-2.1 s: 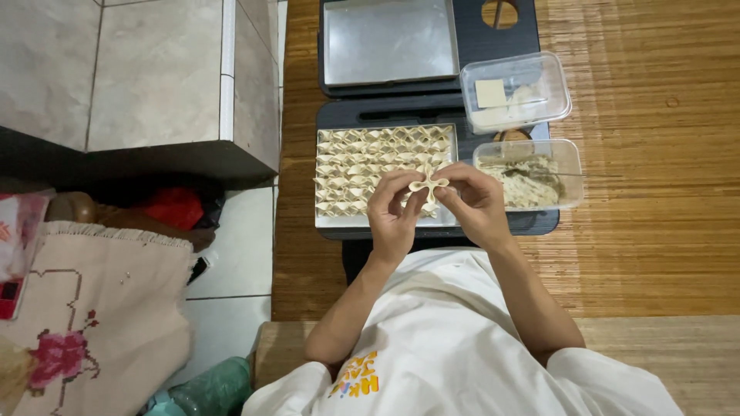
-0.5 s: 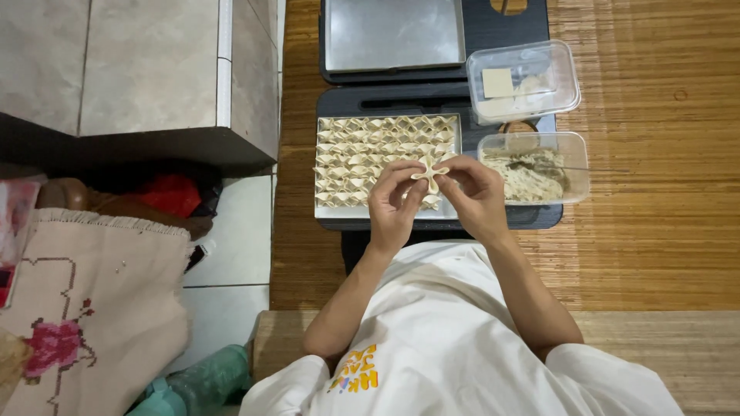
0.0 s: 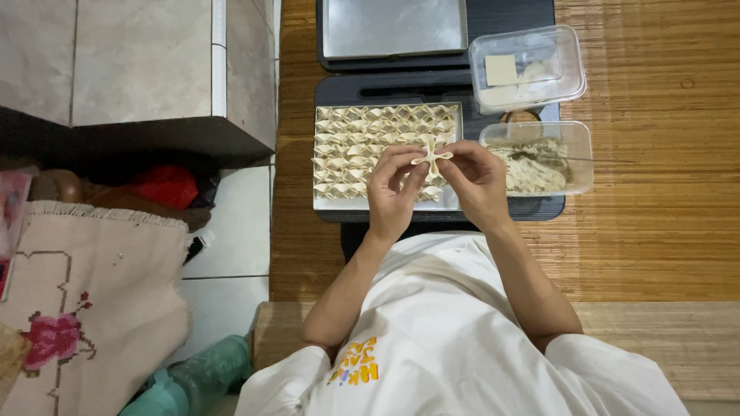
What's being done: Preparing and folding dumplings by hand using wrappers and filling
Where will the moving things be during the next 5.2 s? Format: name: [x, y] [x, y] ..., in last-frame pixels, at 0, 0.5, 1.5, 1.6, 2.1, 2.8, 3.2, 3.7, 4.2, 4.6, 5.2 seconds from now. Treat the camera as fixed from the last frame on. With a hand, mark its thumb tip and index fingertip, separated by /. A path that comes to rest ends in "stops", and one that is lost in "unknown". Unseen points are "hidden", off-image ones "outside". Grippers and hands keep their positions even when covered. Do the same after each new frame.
flower-shaped folded dumpling: [431, 157] [432, 156] [428, 172] [426, 173] [438, 171] [431, 171] [436, 171] [433, 176] [425, 170] [435, 170] [435, 173]
left hand: [429, 164]/[427, 156] [427, 168]/[426, 157] [425, 176]/[422, 167] [420, 175]/[418, 168] [430, 180]/[420, 165] [426, 178]/[426, 171] [430, 185]/[432, 177] [431, 178]/[430, 169] [421, 175]/[418, 166] [427, 177]/[415, 161] [430, 180]/[417, 166]
right hand: [437, 163]/[441, 154] [431, 167]/[440, 155] [435, 179]/[446, 167] [429, 192]/[448, 176] [440, 175]/[449, 168] [440, 183]/[456, 166] [439, 177]/[447, 170] [438, 180]/[442, 175] [428, 193]/[447, 175] [440, 172]/[447, 164] [441, 176]/[442, 166]

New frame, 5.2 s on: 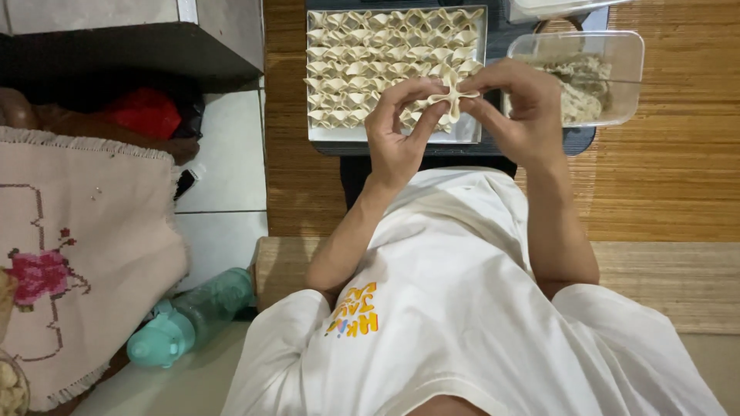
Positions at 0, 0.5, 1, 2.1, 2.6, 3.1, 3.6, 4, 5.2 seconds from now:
flower-shaped folded dumpling: [453, 96] [463, 109] [469, 117] hidden hidden hidden hidden hidden hidden
metal tray filled with dumplings: [394, 74] [394, 74] [394, 74] [394, 70] [381, 75] [344, 83] [279, 57] outside outside
empty metal tray: outside outside outside outside outside outside outside outside [408, 60]
left hand: [446, 105]/[431, 86] [338, 90]/[329, 77] [320, 96]/[312, 82] [313, 122]/[308, 119] [302, 132]/[288, 115] [277, 152]/[265, 134] [227, 163]/[211, 138] [161, 53]/[127, 12] outside
right hand: [460, 100]/[462, 87] [477, 108]/[487, 121] [481, 114]/[480, 119] [457, 3]/[468, 0] outside outside outside [416, 68]/[413, 79] [437, 133]/[431, 136]

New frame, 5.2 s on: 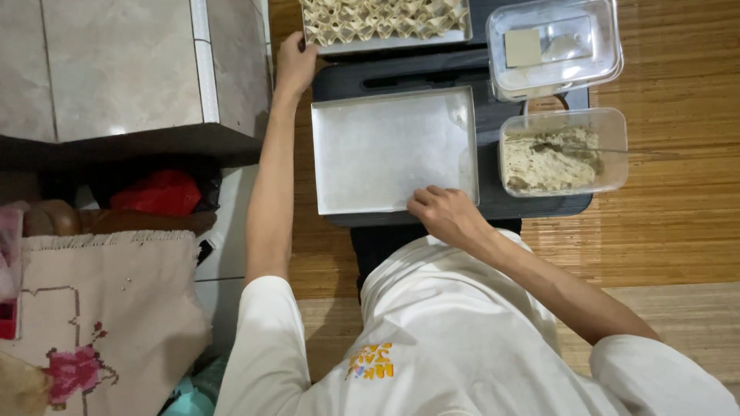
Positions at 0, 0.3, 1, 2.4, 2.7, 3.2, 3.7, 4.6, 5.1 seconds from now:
metal tray filled with dumplings: [386, 12] [396, 21] [398, 16] [404, 38] [404, 38] [404, 38] [404, 38] [404, 38] hidden
square dumpling wrapper: [523, 47] [523, 47] [523, 47] hidden hidden [526, 50] [493, 27] [408, 167] [422, 170]
metal fork: [598, 149] [598, 149] [598, 149] [598, 149] [598, 149] [599, 148] [594, 148] [589, 140] [579, 136]
left hand: [314, 42]/[313, 31] [316, 41]/[319, 24] [318, 36]/[313, 16] [530, 60]/[526, 55] [517, 51]/[528, 47] [524, 71]/[518, 53] [483, 27]/[487, 21] [401, 169]/[405, 156] [412, 170]/[420, 159]
right hand: [428, 209]/[423, 213] [427, 213]/[421, 217] [413, 213]/[416, 210] [623, 149]/[634, 143] [631, 146]/[641, 142] [647, 151]/[655, 138] [633, 151]/[649, 141] [617, 131]/[596, 137] [606, 126]/[582, 133]

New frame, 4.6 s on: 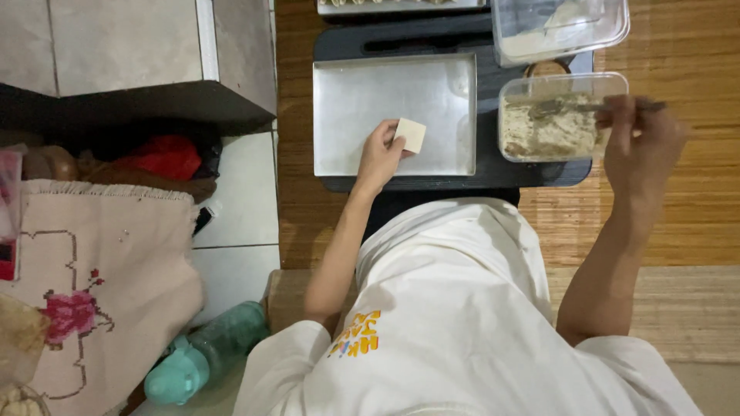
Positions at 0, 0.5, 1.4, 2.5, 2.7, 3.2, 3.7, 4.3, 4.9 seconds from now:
square dumpling wrapper: [409, 136] [423, 140] [437, 149] [468, 114] [469, 117] [470, 125] [440, 107] [439, 115] [441, 119]
metal fork: [598, 107] [589, 101] [594, 97] [548, 112] [544, 118] [547, 118] [628, 95] [606, 104] [585, 106]
left hand: [402, 138]/[406, 126] [413, 140]/[422, 130] [430, 147]/[438, 137] [449, 124]/[463, 100] [450, 127]/[467, 104] [450, 133]/[468, 113] [425, 120]/[435, 98] [428, 129]/[436, 106] [430, 132]/[437, 108]
right hand: [628, 97]/[605, 104] [617, 88]/[592, 98] [625, 84]/[590, 96] [597, 114]/[585, 116] [593, 116]/[580, 117] [594, 111]/[584, 111] [682, 98]/[654, 95] [631, 96]/[616, 102] [611, 96]/[593, 101]

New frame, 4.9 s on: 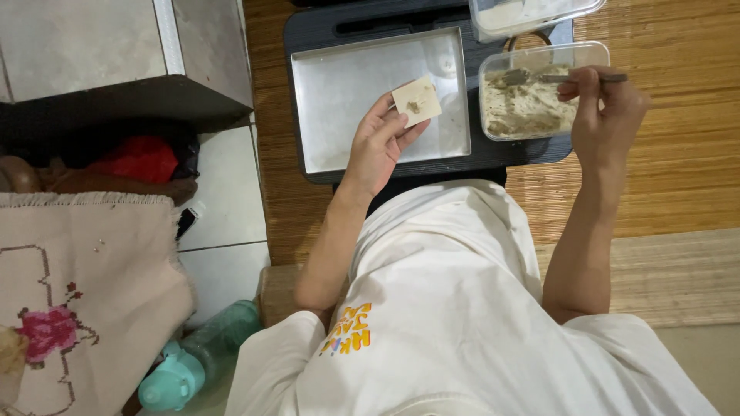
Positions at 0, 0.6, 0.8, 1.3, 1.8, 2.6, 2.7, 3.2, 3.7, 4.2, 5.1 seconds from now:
square dumpling wrapper: [416, 102] [427, 96] [437, 97] [441, 105] [420, 91] [428, 82] [427, 79] [421, 70] [422, 68] [407, 63] [393, 74]
metal fork: [561, 79] [595, 69] [549, 83] [515, 99] [534, 89] [538, 85] [540, 82] [523, 98] [532, 81] [482, 103] [580, 96]
left hand: [406, 116]/[412, 89] [412, 109]/[413, 72] [419, 109]/[425, 72] [423, 116]/[433, 75] [410, 110]/[402, 63] [417, 95]/[418, 57] [411, 91]/[413, 53] [422, 104]/[401, 44] [418, 93]/[386, 38] [406, 90]/[369, 39] [406, 106]/[362, 40]
right hand: [587, 66]/[570, 73] [655, 71]/[639, 76] [612, 81]/[599, 86] [567, 91]/[560, 93] [593, 87]/[587, 87] [617, 81]/[609, 78] [622, 78]/[612, 74] [604, 87]/[597, 84] [615, 76]/[607, 73] [562, 103]/[554, 97] [627, 77]/[612, 87]

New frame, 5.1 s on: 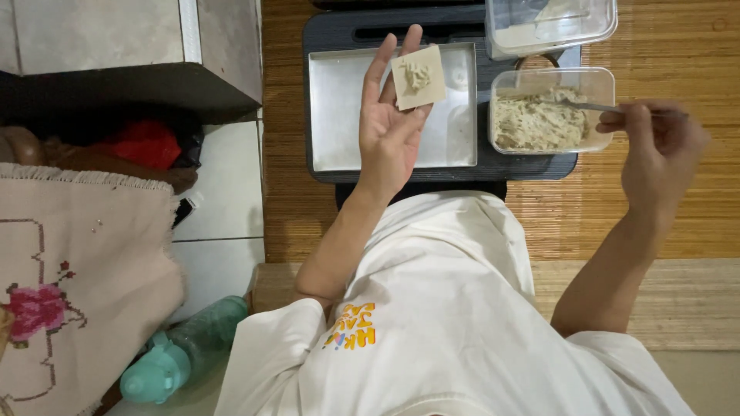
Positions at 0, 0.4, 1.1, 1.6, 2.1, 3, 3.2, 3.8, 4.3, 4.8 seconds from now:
square dumpling wrapper: [419, 77] [410, 91] [407, 92] [407, 92] [404, 91] [428, 101] [433, 102] [438, 106] [445, 109] [436, 105]
metal fork: [607, 107] [597, 133] stops
left hand: [428, 109]/[392, 41] [417, 115]/[389, 49] [412, 114]/[378, 49] [412, 116]/[378, 47] [411, 118]/[373, 44] [433, 125]/[411, 49] [437, 125]/[412, 51] [436, 120]/[423, 55] [437, 119]/[423, 70] [430, 116]/[412, 75]
right hand: [635, 101]/[620, 109] [645, 125]/[641, 118] [577, 375]/[586, 326] unknown

